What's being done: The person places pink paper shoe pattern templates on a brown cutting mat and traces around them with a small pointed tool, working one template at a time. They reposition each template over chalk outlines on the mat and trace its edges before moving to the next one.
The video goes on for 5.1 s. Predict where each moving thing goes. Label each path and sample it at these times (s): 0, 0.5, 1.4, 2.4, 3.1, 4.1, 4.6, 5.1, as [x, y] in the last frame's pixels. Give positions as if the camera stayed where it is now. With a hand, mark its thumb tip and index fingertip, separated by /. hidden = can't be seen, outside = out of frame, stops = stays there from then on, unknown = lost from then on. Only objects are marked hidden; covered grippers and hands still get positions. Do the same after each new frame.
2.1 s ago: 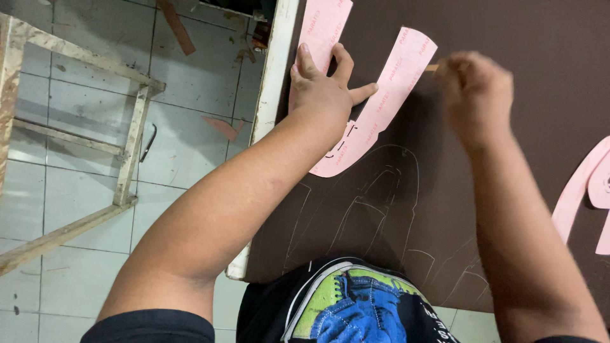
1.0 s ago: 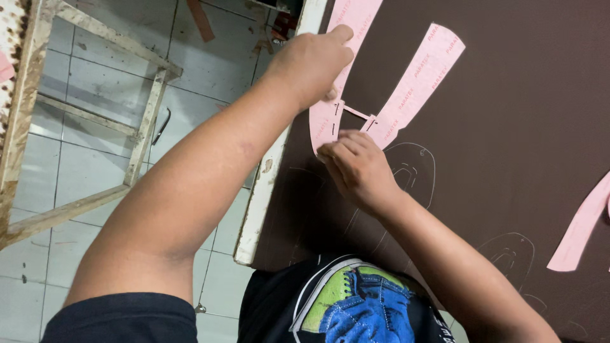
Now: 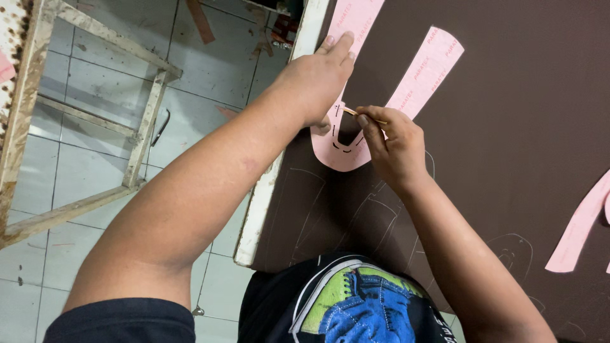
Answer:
thin pointed tracing tool: [360, 115] [350, 108] [351, 143] [370, 147] [384, 133] [389, 125] [344, 111] [463, 52]
left hand: [315, 131]/[346, 53] [322, 125]/[349, 53] [317, 126]/[348, 54] [325, 133]/[343, 61] [326, 135]/[343, 60] [327, 139]/[345, 57] [330, 136]/[350, 55] [336, 130]/[348, 74]
right hand: [361, 119]/[361, 111] [350, 114]/[354, 110] [350, 145]/[351, 139] [374, 151]/[376, 145] [384, 135]/[386, 130] [392, 125]/[390, 121] [350, 118]/[351, 112] [435, 50]/[462, 16]

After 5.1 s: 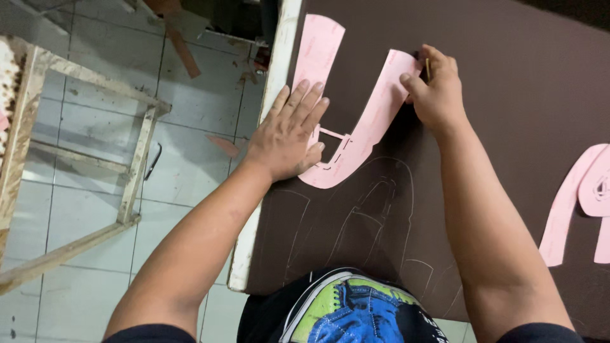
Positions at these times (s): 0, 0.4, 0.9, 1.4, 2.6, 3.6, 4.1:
pink U-shaped paper shoe template: [370, 129] [424, 58] [443, 72] [450, 68] [444, 70] stops
thin pointed tracing tool: [428, 69] [437, 103] [448, 141] stops
left hand: [320, 149]/[325, 97] [308, 130]/[293, 80] [324, 132]/[317, 96] [320, 127]/[320, 96] [321, 118]/[318, 97] stops
right hand: [402, 68]/[423, 37] [547, 63]/[543, 57] [424, 138]/[426, 135] [429, 134]/[425, 134] [425, 134]/[427, 132] [425, 134]/[429, 127] [425, 135]/[430, 128]

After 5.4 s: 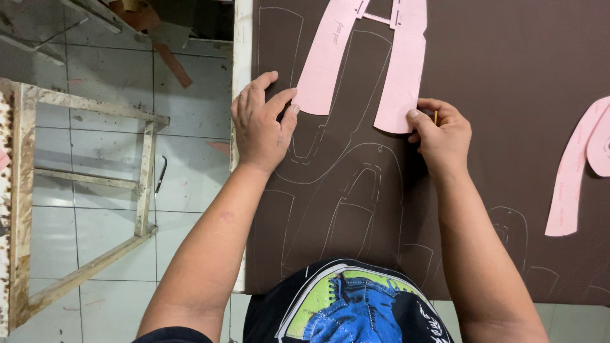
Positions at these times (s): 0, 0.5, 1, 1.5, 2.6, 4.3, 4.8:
pink U-shaped paper shoe template: [409, 44] [411, 45] [411, 45] [410, 45] [403, 32] stops
thin pointed tracing tool: [436, 117] [433, 117] [431, 117] [432, 117] hidden outside [432, 66]
left hand: [296, 108]/[294, 93] [296, 108]/[294, 94] [282, 108]/[290, 92] [294, 106]/[293, 94] [384, 119]/[339, 71] [388, 119]/[397, 57] [386, 118]/[394, 55]
right hand: [412, 112]/[416, 104] [412, 113]/[417, 106] [410, 113]/[416, 105] [411, 113]/[417, 106] [386, 55]/[381, 55] outside [438, 61]/[438, 64]

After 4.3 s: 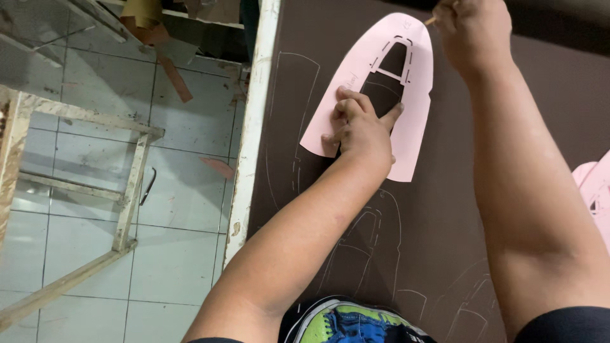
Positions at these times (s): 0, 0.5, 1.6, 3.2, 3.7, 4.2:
thin pointed tracing tool: [432, 20] [434, 116] [385, 172] [416, 76] [416, 57] hidden
right hand: [441, 1]/[438, 11] [440, 113]/[439, 114] [387, 174]/[391, 170] [412, 63]/[414, 66] [420, 39]/[417, 47] [399, 24]/[394, 32]

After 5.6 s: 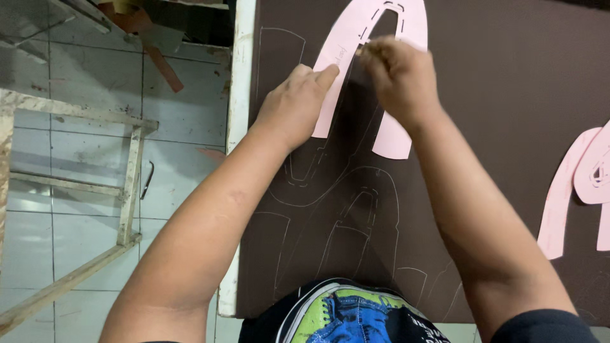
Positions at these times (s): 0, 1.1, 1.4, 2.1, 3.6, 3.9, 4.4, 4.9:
thin pointed tracing tool: [362, 50] [302, 129] [322, 100] [375, 21] [421, 8] [415, 17] [413, 35] [414, 51]
left hand: [310, 99]/[332, 69] [312, 105]/[340, 68] [309, 97]/[350, 39] [334, 81]/[357, 37] [330, 82]/[371, 29] [329, 76]/[368, 27] [328, 76]/[368, 28] [322, 74]/[352, 47]
right hand: [364, 49]/[366, 45] [311, 138]/[310, 131] [352, 98]/[354, 97] outside outside outside/[418, 1] [420, 21]/[418, 22] [421, 37]/[423, 43]

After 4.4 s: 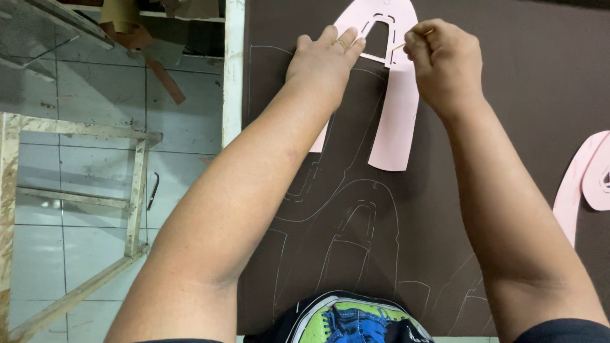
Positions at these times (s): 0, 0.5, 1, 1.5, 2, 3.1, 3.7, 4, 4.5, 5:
pink U-shaped paper shoe template: [403, 82] [403, 82] [403, 82] [403, 82] [404, 96] [521, 285] [532, 331] outside outside outside
thin pointed tracing tool: [404, 44] [407, 59] [372, 49] [372, 43] [424, 78] hidden hidden hidden hidden hidden
left hand: [322, 86]/[360, 38] [317, 85]/[345, 57] [296, 114]/[335, 65] [297, 115]/[336, 66] [302, 117]/[326, 42] [284, 212]/[286, 189] [315, 275]/[314, 258] [301, 248]/[295, 238] [292, 242]/[286, 239] [281, 238]/[275, 236]
right hand: [411, 31]/[409, 31] [413, 45]/[416, 51] [377, 39]/[372, 39] [378, 19]/[373, 24] [408, 84]/[408, 80] [521, 276]/[526, 258] [510, 322]/[510, 310] [501, 334]/[499, 322] [537, 342]/outside [598, 340]/[595, 341]

